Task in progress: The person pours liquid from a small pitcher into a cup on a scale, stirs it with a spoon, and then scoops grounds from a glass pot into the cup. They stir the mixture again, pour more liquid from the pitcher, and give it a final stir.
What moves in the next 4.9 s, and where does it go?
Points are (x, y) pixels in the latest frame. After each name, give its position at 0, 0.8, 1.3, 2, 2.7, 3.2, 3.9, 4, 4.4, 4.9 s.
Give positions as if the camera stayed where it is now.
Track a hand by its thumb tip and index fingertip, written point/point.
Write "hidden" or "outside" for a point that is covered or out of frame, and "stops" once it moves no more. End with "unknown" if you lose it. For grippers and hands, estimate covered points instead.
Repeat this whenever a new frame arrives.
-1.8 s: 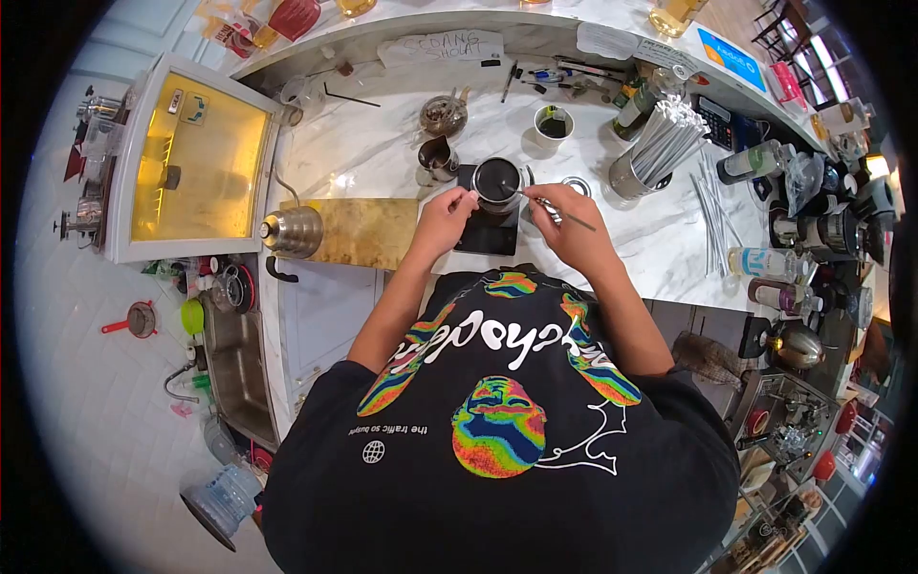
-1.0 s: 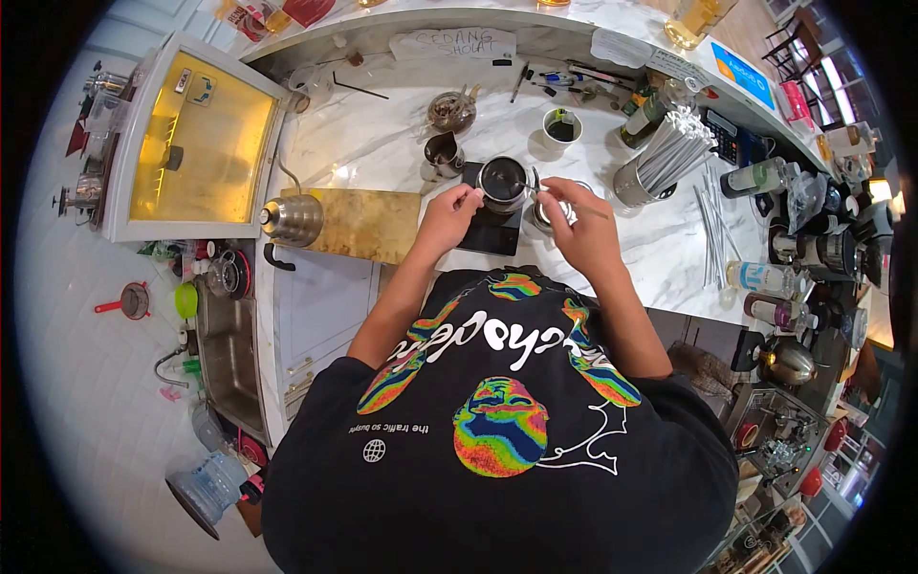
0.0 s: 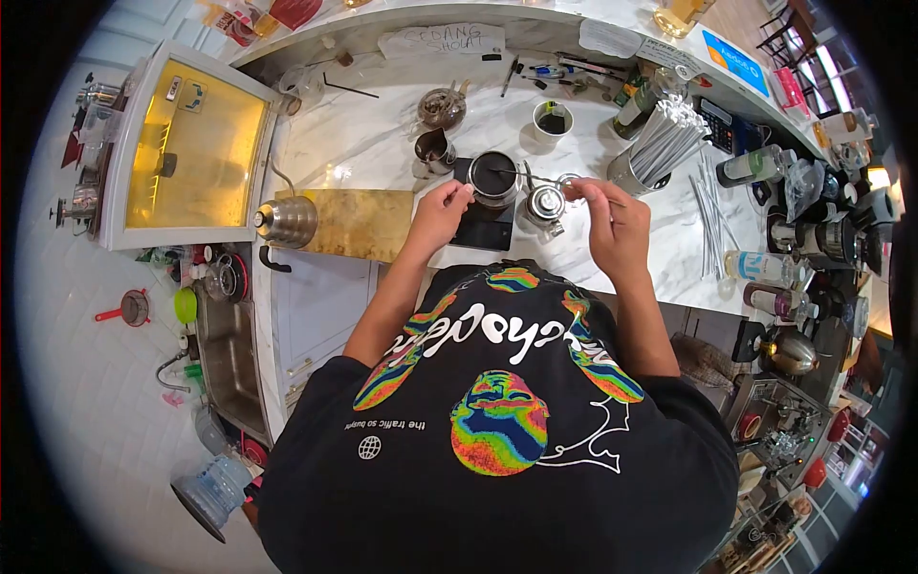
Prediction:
right hand: (586, 184)/(573, 181) (596, 178)/(582, 174) (581, 195)/(571, 183) (574, 220)/(564, 202) (578, 208)/(569, 192) (580, 202)/(572, 189) (571, 200)/(561, 188) (574, 196)/(566, 181) stops

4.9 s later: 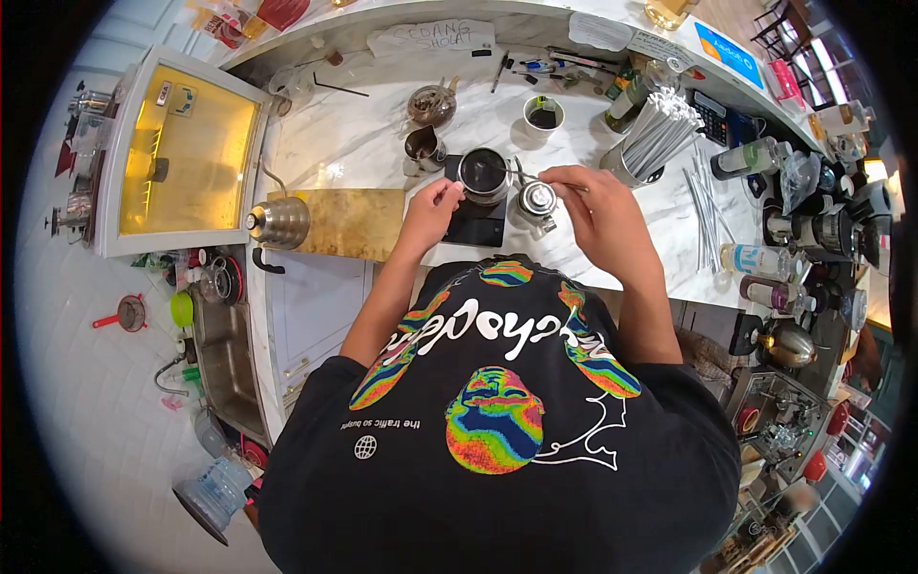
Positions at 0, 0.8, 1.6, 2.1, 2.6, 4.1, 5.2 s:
long metal bar spoon: (522, 175) (519, 180) (528, 175) (526, 178) (526, 174) (525, 192) (510, 206)
right hand: (558, 189)/(549, 178) (558, 193)/(550, 183) (565, 190)/(559, 179) (560, 192)/(553, 184) (563, 190)/(555, 180) (561, 207)/(554, 196) (541, 242)/(534, 225)

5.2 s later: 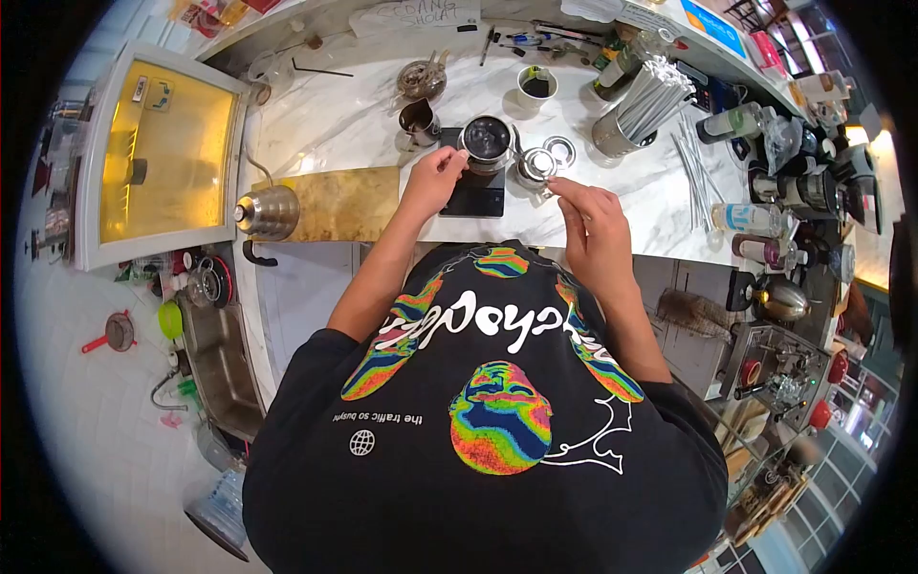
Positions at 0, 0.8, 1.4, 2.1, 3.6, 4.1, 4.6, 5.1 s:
long metal bar spoon: (528, 166) (519, 162) (518, 163) (518, 161) (510, 155) (511, 153) stops
right hand: (561, 201)/(554, 184) (546, 204)/(540, 184) (547, 204)/(540, 186) (547, 201)/(542, 178) (541, 194)/(533, 174) (549, 187)/(533, 169) (548, 184)/(540, 164) (555, 188)/(543, 169)

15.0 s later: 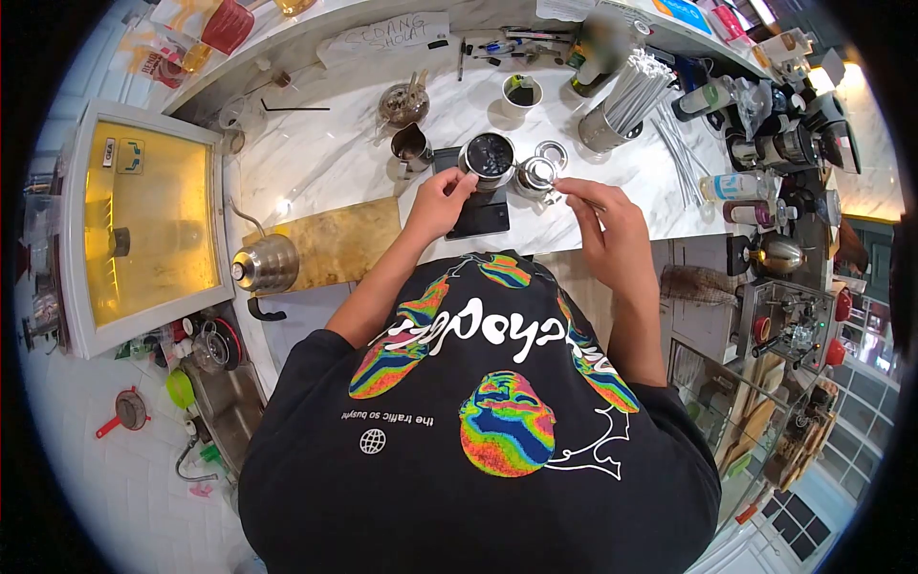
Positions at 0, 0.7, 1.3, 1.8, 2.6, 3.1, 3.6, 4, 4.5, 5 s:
long metal bar spoon: (534, 174) (563, 175) (539, 118) (438, 111) (416, 88) stops
round glass pot of coffee grounds: (403, 105) (403, 105) (403, 105) (403, 105) (403, 105) (374, 117) (354, 156) (424, 162) (481, 165) (486, 152)
small metal spoon: (410, 89) (410, 89) (410, 89) (410, 89) (410, 89) (382, 101) (365, 139) (461, 182) (574, 201) (589, 165)
left hand: (473, 174)/(469, 189) (470, 177)/(466, 178) (419, 216)/(416, 211) (405, 214)/(403, 211) (382, 124)/(376, 129) (359, 128)/(364, 140) (345, 194)/(352, 212) (405, 220)/(405, 241) (469, 220)/(463, 243) (483, 213)/(477, 231)
right hand: (571, 198)/(563, 181) (602, 193)/(590, 178) (632, 122)/(615, 115) (463, 77)/(459, 84) (468, 83)/(464, 85) (498, 83)/(493, 75) (471, 123)/(460, 99) (466, 209)/(459, 165) (546, 213)/(546, 186) (596, 198)/(603, 171)

